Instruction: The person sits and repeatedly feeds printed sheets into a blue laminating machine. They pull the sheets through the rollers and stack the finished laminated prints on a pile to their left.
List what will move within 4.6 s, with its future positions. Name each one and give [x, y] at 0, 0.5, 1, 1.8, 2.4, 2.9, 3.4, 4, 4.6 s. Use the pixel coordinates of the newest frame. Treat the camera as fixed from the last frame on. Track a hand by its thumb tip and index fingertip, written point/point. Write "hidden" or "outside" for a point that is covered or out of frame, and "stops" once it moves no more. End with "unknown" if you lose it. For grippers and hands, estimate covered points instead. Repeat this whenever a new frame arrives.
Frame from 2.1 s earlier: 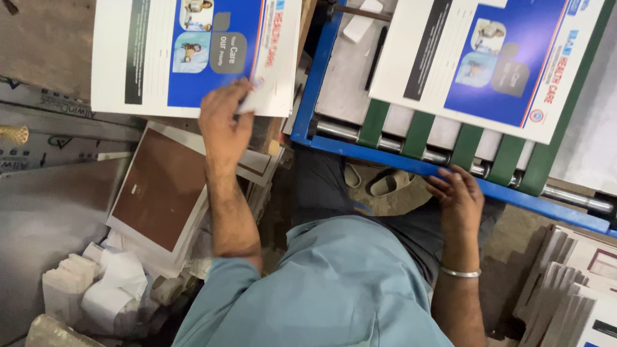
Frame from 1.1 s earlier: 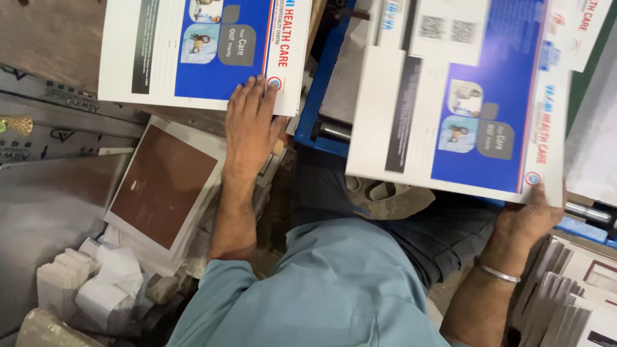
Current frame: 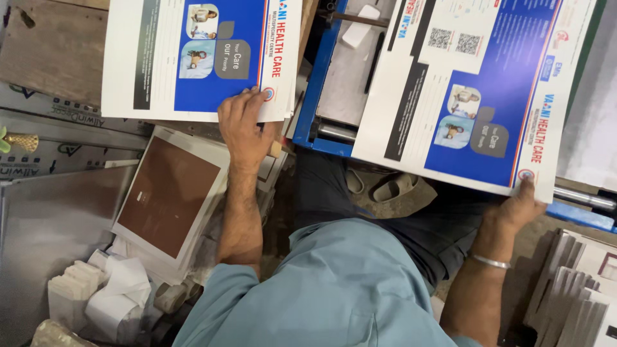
printed health care sheet: [470, 67] [481, 42] [481, 42] hidden hidden hidden hidden hidden hidden
printed health care sheet: [202, 39] [200, 45] [255, 56] [475, 81] [468, 115] [475, 69] [488, 44] [488, 44] hidden
printed health care sheet: hidden hidden [124, 64] [124, 64] [204, 37] [204, 40] [201, 46] [305, 67] [476, 78]
left hand: [270, 113]/[265, 91] [271, 115]/[260, 91] [314, 135]/[318, 105] [278, 109]/[269, 90] [278, 107]/[268, 99] [283, 123]/[271, 99] [273, 126]/[262, 95] [375, 184]/[374, 147] [282, 122]/[268, 91]
right hand: [525, 172]/[537, 159] [507, 173]/[503, 168] [415, 168]/[406, 152] [546, 177]/[557, 164] [510, 224]/[518, 211] [531, 172]/[538, 160] [515, 181]/[509, 175] [390, 166]/[384, 146] [536, 177]/[548, 164]

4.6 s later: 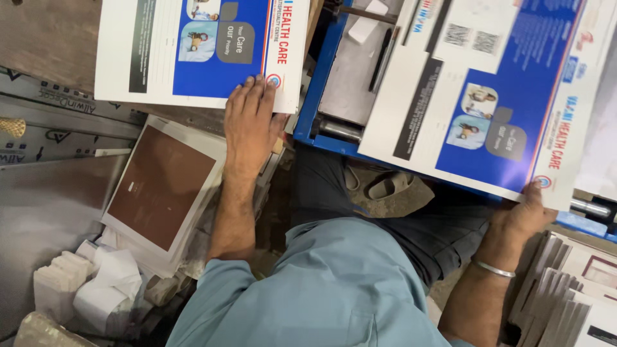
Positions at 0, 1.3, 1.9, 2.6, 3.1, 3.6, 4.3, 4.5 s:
printed health care sheet: [484, 77] [478, 63] [493, 41] outside outside outside hidden hidden
printed health care sheet: [202, 34] [209, 32] [209, 34] [206, 12] outside outside [530, 26] [520, 24]
left hand: [285, 115]/[272, 82] [280, 112]/[273, 92] [282, 115]/[272, 93] [279, 114]/[272, 89] [277, 120]/[272, 91] [316, 106]/[320, 77] [290, 109]/[285, 76] [289, 109]/[285, 78]
right hand: [537, 179]/[549, 166] [518, 175]/[514, 168] [529, 137]/[525, 130] [558, 75]/[541, 72] [564, 31]/[543, 37] [422, 106]/[415, 92] [545, 143]/[559, 137] [530, 145]/[546, 142]

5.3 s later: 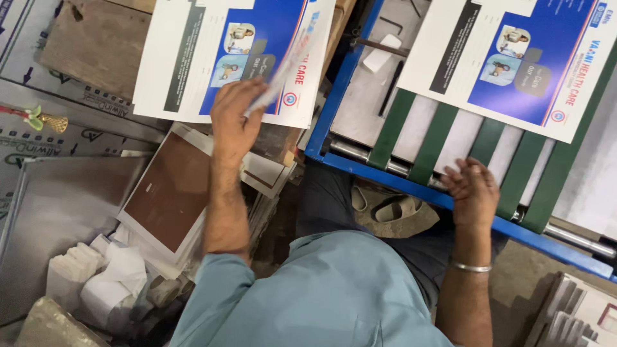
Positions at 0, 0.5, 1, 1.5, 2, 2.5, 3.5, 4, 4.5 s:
printed health care sheet: [231, 43] [377, 64] [499, 99] [485, 110] [497, 76] [508, 59] hidden hidden hidden
printed health care sheet: hidden [222, 52] [222, 52] [253, 37] [242, 34] [236, 38] [513, 91] [485, 132] [505, 98]
left hand: [268, 109]/[272, 88] [360, 166]/[356, 129] [296, 126]/[288, 98] [295, 121]/[289, 99] [297, 125]/[289, 100] [276, 115]/[277, 95] [302, 132]/[299, 101] [300, 127]/[297, 103] [300, 125]/[293, 101]
right hand: [475, 165]/[470, 157] [455, 159]/[461, 142] [539, 200]/[556, 190] [523, 213]/[535, 202] [533, 180]/[530, 173] [473, 183]/[468, 176] [558, 197]/[570, 188] [509, 243]/[520, 233] [538, 194]/[550, 188]

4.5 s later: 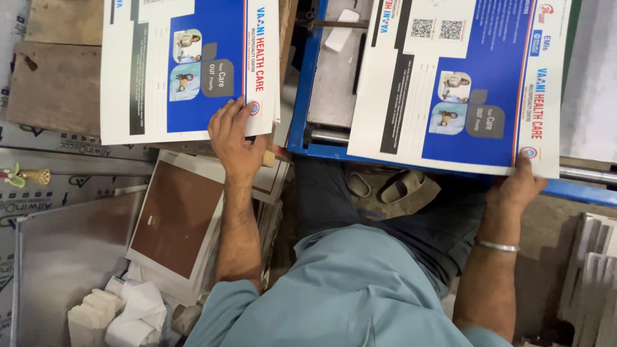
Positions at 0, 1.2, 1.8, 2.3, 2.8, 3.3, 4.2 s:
printed health care sheet: [461, 58] [491, 15] [491, 15] hidden hidden hidden hidden
printed health care sheet: [188, 53] [195, 40] [247, 52] [469, 51] [464, 71] [472, 31] [467, 16]
printed health care sheet: hidden hidden [131, 49] [131, 49] [187, 53] [186, 51] [258, 68]
left hand: [265, 126]/[252, 103] [258, 125]/[245, 106] [302, 136]/[306, 104] [279, 130]/[259, 97] [263, 124]/[256, 106] [263, 129]/[256, 107] [331, 156]/[326, 136]
right hand: [525, 149]/[536, 141] [412, 220]/[412, 220] [377, 179]/[372, 153] [524, 146]/[541, 135] [519, 165]/[535, 151] [530, 122]/[520, 118] [387, 159]/[378, 140]

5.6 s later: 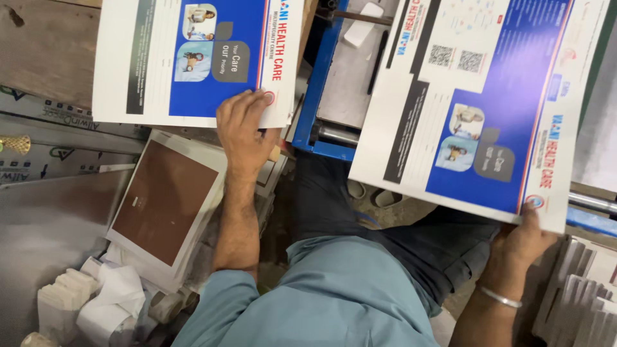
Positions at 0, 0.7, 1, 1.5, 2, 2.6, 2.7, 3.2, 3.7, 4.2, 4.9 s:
printed health care sheet: [474, 96] [351, 30] [351, 30] [351, 30] hidden hidden hidden hidden hidden hidden hidden
printed health care sheet: [198, 43] [170, 60] [160, 61] [246, 60] [475, 70] [475, 109] [476, 103] [477, 71] [494, 29] [494, 29] hidden
printed health care sheet: hidden hidden hidden [129, 73] [129, 73] [186, 24] [189, 25] [190, 31] [183, 32] [303, 56] [481, 74]
left hand: [276, 119]/[267, 96] [288, 130]/[269, 105] [269, 131]/[264, 103] [357, 182]/[349, 142] [271, 122]/[259, 94] [253, 121]/[246, 97] [250, 122]/[246, 99] [253, 125]/[244, 104] [233, 118]/[230, 95] [365, 195]/[364, 157] [256, 124]/[252, 101]
right hand: [530, 200]/[545, 186] [535, 171]/[529, 165] [471, 156]/[468, 149] [412, 141]/[415, 125] [560, 172]/[570, 169] [506, 217]/[514, 207] [507, 210]/[516, 202] [514, 176]/[512, 169] [487, 179]/[486, 172] [388, 163]/[385, 145] [534, 178]/[549, 164]

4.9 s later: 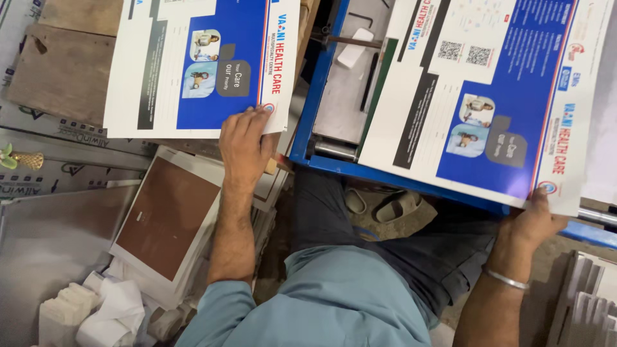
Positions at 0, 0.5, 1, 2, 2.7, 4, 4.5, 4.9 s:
printed health care sheet: [487, 87] [465, 132] [478, 86] [482, 39] hidden hidden hidden hidden
printed health care sheet: [202, 48] [204, 45] [206, 47] [290, 84] [478, 93] [477, 85] [489, 59] [489, 59]
printed health care sheet: hidden hidden hidden [206, 58] [206, 58] [206, 58] [200, 53] [301, 76]
left hand: [270, 131]/[267, 109] [265, 119]/[264, 108] [274, 127]/[266, 108] [380, 194]/[379, 156] [283, 134]/[278, 107] [274, 132]/[265, 108] [248, 126]/[249, 101] [367, 187]/[373, 156]
right hand: [542, 187]/[557, 174] [511, 238]/[524, 227] [531, 185]/[542, 177] [397, 170]/[393, 151] [556, 197]/[573, 188] [536, 185]/[538, 177] [501, 196]/[499, 189] [395, 182]/[386, 165]

